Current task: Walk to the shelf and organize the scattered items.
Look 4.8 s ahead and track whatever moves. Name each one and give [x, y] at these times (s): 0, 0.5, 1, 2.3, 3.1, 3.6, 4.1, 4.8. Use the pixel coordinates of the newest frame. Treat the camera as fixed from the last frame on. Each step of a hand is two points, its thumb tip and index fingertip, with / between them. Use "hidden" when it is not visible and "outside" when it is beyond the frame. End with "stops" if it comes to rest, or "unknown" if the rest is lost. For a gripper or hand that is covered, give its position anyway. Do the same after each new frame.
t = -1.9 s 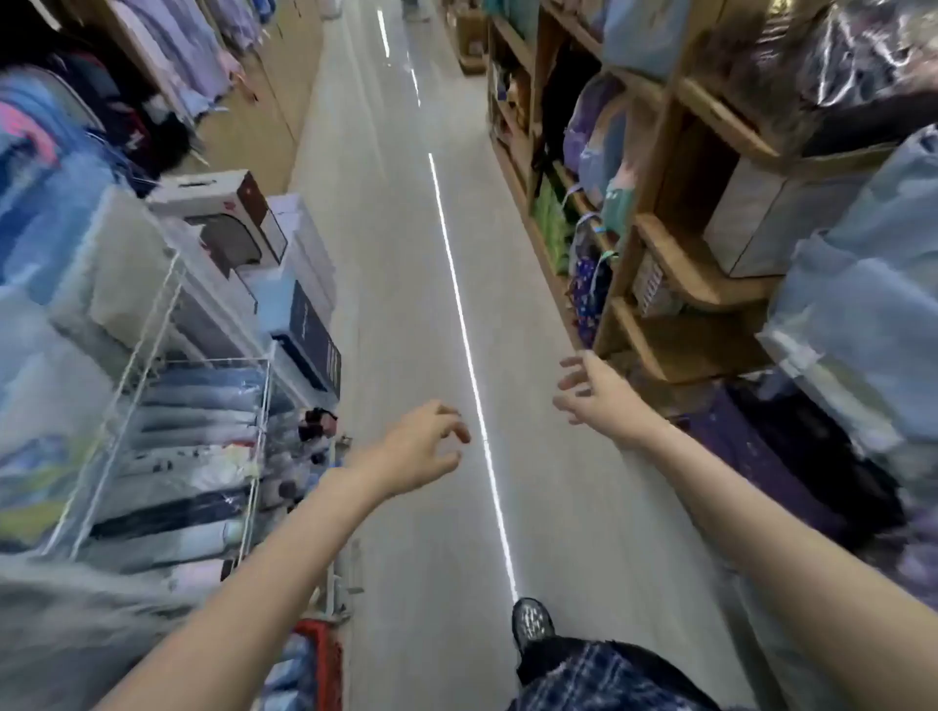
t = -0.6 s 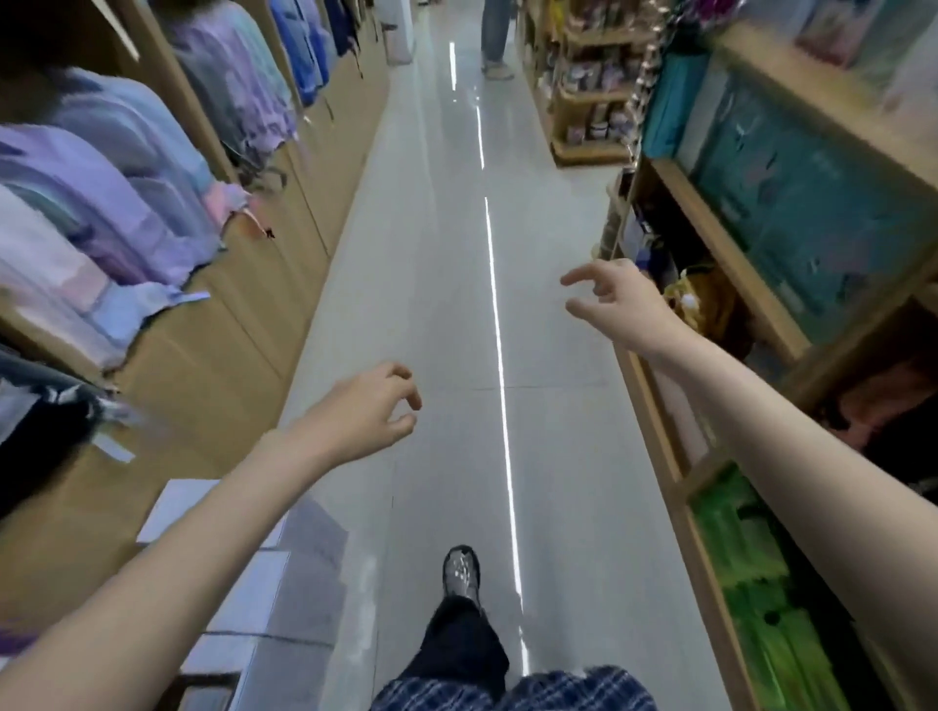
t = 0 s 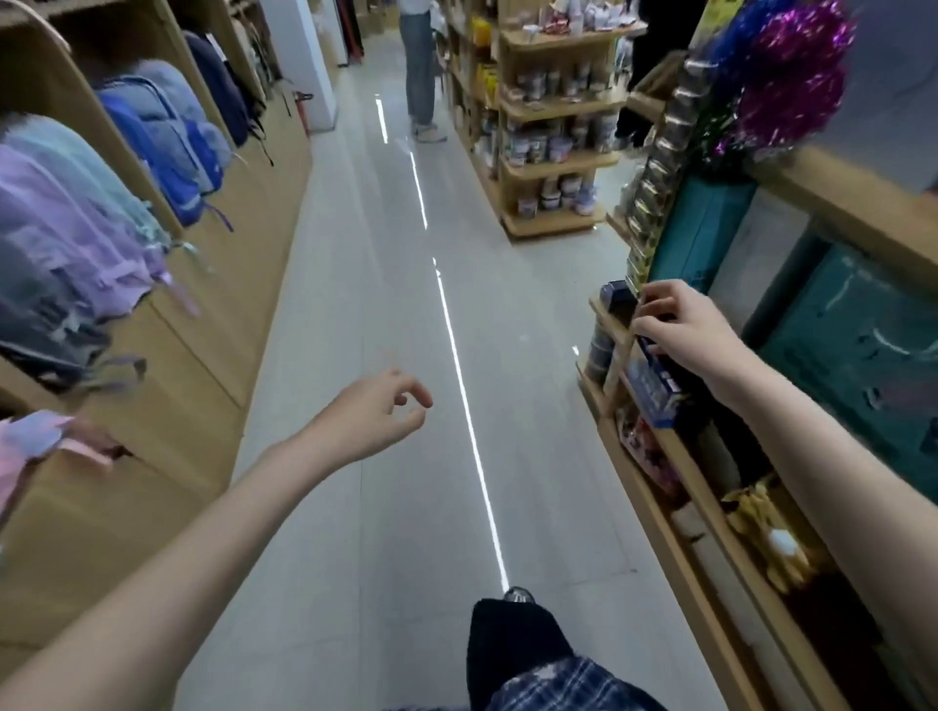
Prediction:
left hand: [422, 406]/[433, 408] [444, 156]/[450, 158] [512, 58]/[518, 59] [555, 7]/outside [527, 11]/[521, 11] [539, 14]/[525, 22] [518, 6]/[514, 8] [522, 25]/[515, 17]
right hand: [628, 320]/[630, 289] [496, 136]/[496, 125] [556, 51]/[556, 51] [573, 1]/outside outside outside outside outside

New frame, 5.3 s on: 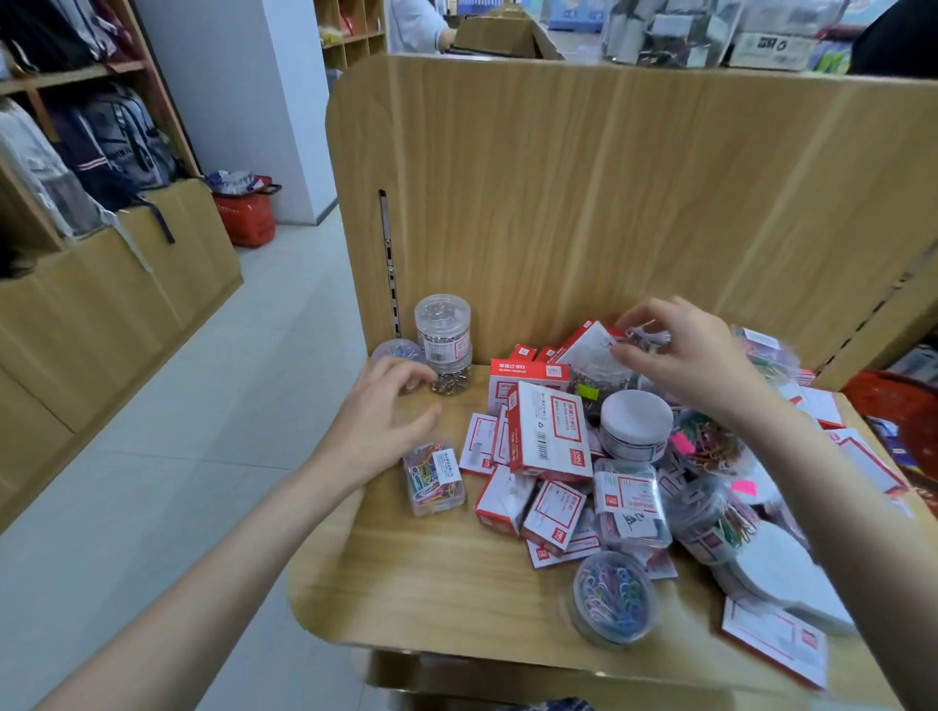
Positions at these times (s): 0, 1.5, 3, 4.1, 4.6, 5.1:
white-lidded jar: [635, 425] [375, 440] [374, 445] stops
square clear box with red and white label: [630, 506] [630, 506] [437, 462] stops
clear jar of colored paper clips with pink sticker: [708, 444] [708, 444] [708, 444] [624, 400] [358, 323] [387, 372]
left hand: [445, 408]/[440, 380] [401, 498]/[361, 404] [403, 491]/[404, 416] [611, 468]/[591, 366] [388, 355]/[369, 298] [397, 403]/[404, 364]
right hand: [610, 346]/[615, 327] [378, 466]/[369, 412] [434, 490]/[430, 425] [618, 413]/[646, 343] [493, 337]/[494, 313] [525, 327]/[521, 314]

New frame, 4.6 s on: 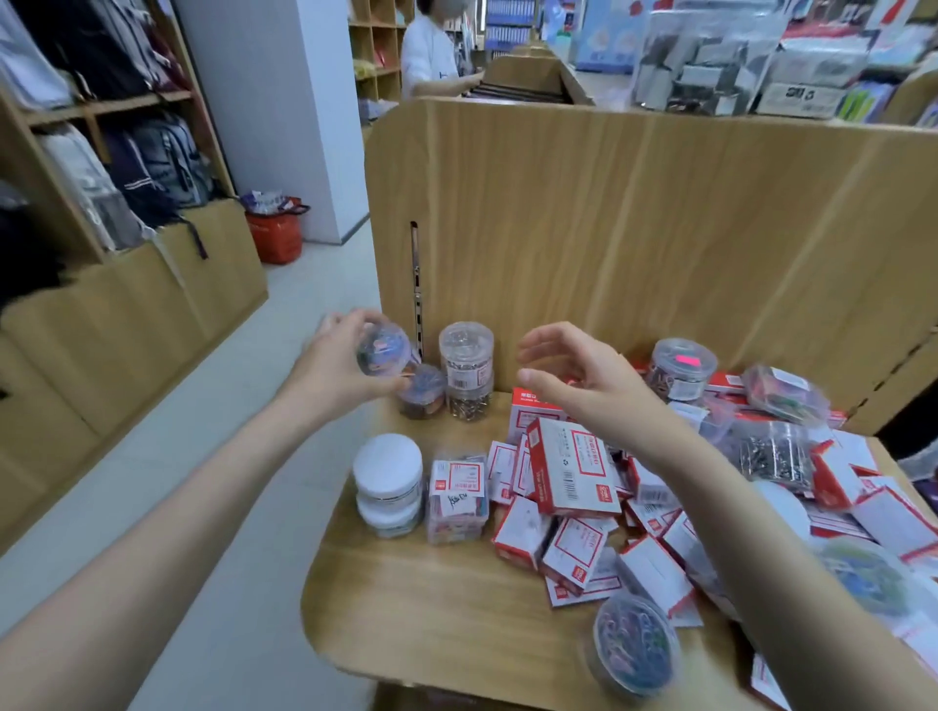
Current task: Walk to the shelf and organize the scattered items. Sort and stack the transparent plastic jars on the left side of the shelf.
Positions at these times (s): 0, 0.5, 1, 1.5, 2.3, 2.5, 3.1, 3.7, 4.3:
clear jar of colored paper clips with pink sticker: [383, 349] [407, 397] [410, 414] [413, 430] stops
clear jar of blue paper clips: [635, 645] [635, 645] [635, 645] [636, 643] [420, 353] [405, 351] [418, 370] stops
clear jar of colored paper clips with white tag: [736, 565] [736, 565] [736, 565] [747, 561] [564, 402] [472, 396] [412, 406] [417, 405] [422, 404]
clear jar with pink sticker on lid: [682, 369] [682, 369] [682, 369] [682, 369] [682, 369] [682, 369] [682, 369] [682, 364] [477, 318]
left hand: [409, 380]/[393, 325] [415, 427]/[424, 388] [484, 399]/[500, 384] [652, 700]/[667, 599] [451, 366]/[432, 315] [420, 366]/[410, 318] [350, 363]/[363, 341] [493, 368]/[517, 347] [431, 404]/[418, 399]
right hand: [515, 369]/[516, 344] [546, 359]/[542, 346] [617, 399]/[615, 391] [707, 583]/[712, 495] [542, 422]/[574, 379] [460, 423]/[481, 380] [406, 430]/[417, 394] [649, 354]/[678, 340] [453, 345]/[476, 302]

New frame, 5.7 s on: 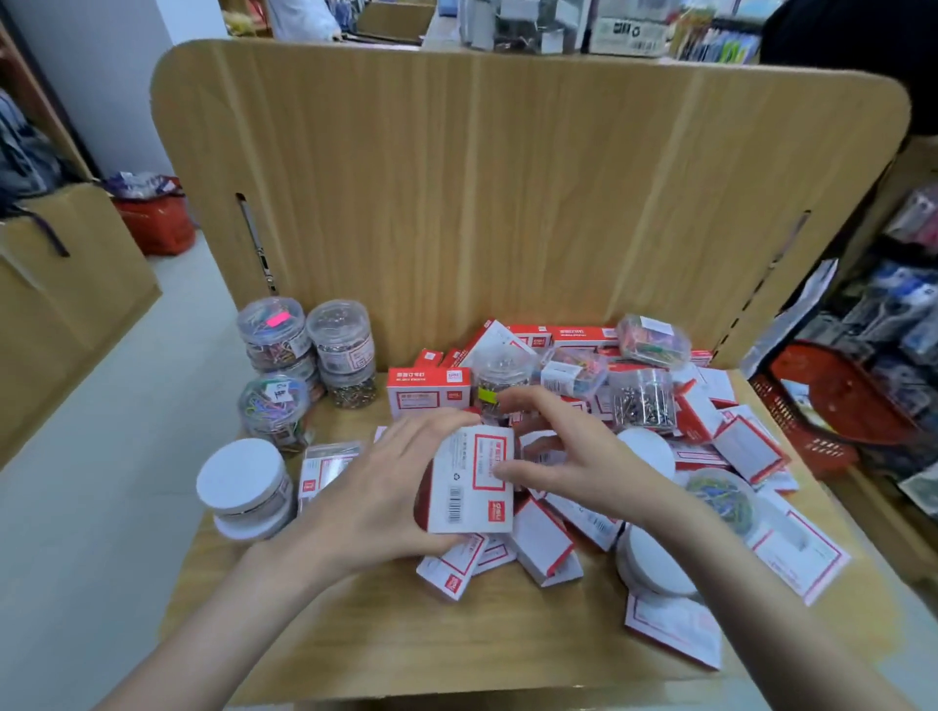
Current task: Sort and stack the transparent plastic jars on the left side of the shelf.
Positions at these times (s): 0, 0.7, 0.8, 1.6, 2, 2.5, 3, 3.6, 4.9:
large red and white staple box with barcode: [469, 479] [497, 470] [496, 470] [502, 474] stops
clear jar of pins with yellow sticker: [501, 384] [501, 384] [501, 384] [352, 395] [348, 413] stops
clear box of colored clips with barcode: [572, 374] [572, 374] [572, 374] [572, 374] [572, 374] [560, 375] [387, 381] [341, 464] [340, 480]
left hand: [472, 532]/[482, 412] [496, 510]/[491, 413] [492, 496]/[490, 411] [296, 439]/[293, 433] [304, 445]/[296, 431] [389, 420]/[398, 412] [320, 417]/[325, 388] [256, 469]/[269, 443] [547, 501]/[535, 434]
right hand: [491, 464]/[488, 402] [534, 409]/[540, 384] [540, 378]/[551, 351] [339, 418]/[356, 373] [345, 396]/[358, 382] [543, 384]/[571, 362] [401, 368]/[419, 346] [341, 491]/[353, 439] [641, 585]/[622, 484]

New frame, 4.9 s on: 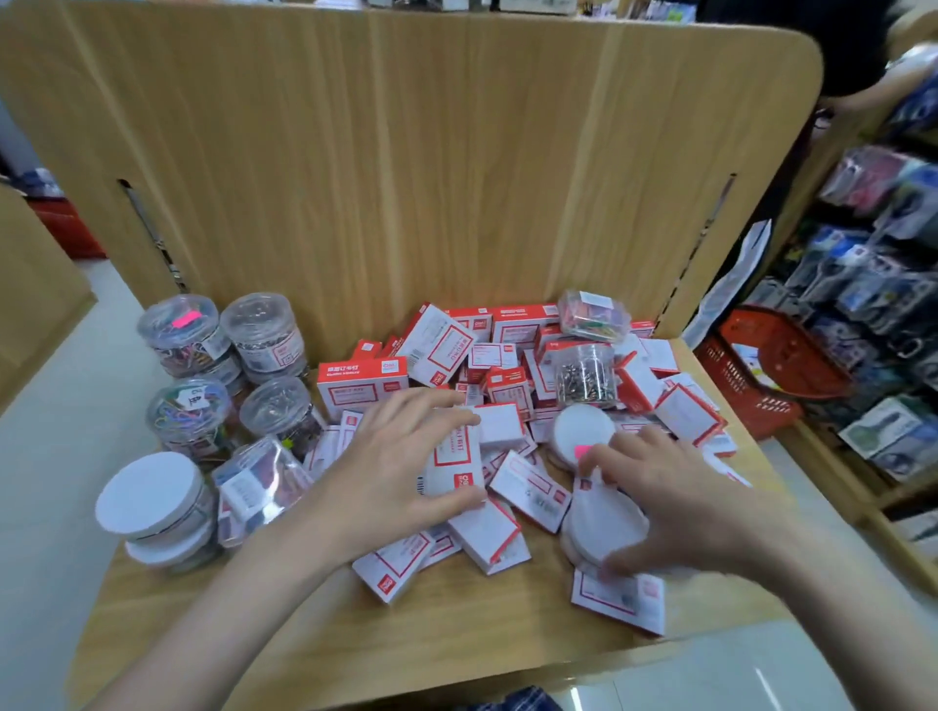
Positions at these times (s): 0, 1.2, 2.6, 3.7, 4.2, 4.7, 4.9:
white-lidded jar: [605, 528] [507, 401] [175, 510] outside outside [148, 616] [164, 608]
white-lidded jar with pink sticker: [582, 438] [572, 445] [375, 392] [172, 379] [121, 483] stops
left hand: [486, 488]/[476, 420] [541, 419]/[499, 363] [222, 531]/[142, 469] [9, 579]/outside [12, 620]/outside [138, 627]/[57, 579] [136, 578]/[104, 514]
right hand: [586, 563]/[566, 463] [610, 487]/[560, 420] [374, 429]/[370, 357] [159, 407]/[173, 351] [124, 505]/[122, 450] [283, 434]/[279, 423] [357, 414]/[356, 401]

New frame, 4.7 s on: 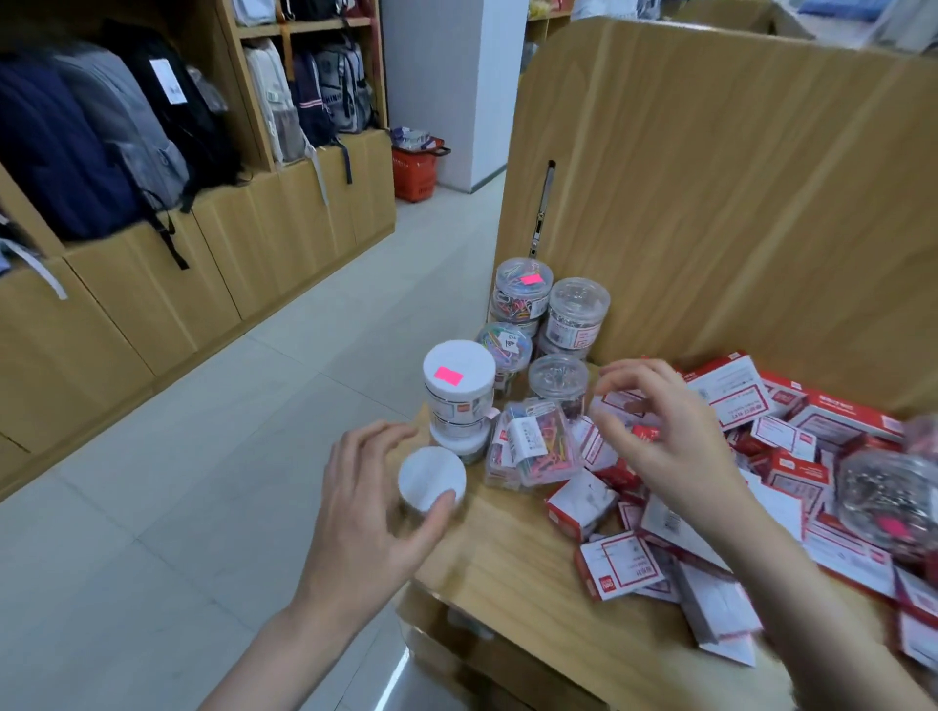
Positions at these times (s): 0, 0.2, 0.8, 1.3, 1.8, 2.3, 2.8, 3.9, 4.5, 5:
red and white staple box: [627, 409] [627, 409] [676, 391] outside [937, 385] [894, 411] [841, 453] hidden [860, 454] [860, 454]
red and white staple box: [727, 391] [727, 391] [726, 395] [726, 399] [713, 405] [689, 428] [703, 426] hidden hidden hidden
clear jar of silver thumbtacks: [887, 501] [887, 501] [887, 501] [887, 501] [887, 501] [887, 501] hidden [859, 465] [571, 356] [556, 354]
left hand: [448, 490]/[419, 426] [470, 457]/[474, 401] [618, 440]/[637, 393] [735, 406]/[727, 338] [711, 403]/[723, 367] [714, 428]/[728, 413] [735, 431]/[753, 421] [866, 524]/[849, 429] [579, 466]/[571, 452] [571, 457]/[567, 448]
right hand: [587, 408]/[589, 398] [648, 425]/[655, 413] [707, 390]/[691, 355] outside outside [925, 428]/[908, 393] [851, 500]/[849, 454] [919, 500]/outside [566, 362]/[584, 324] [591, 409]/[580, 326]

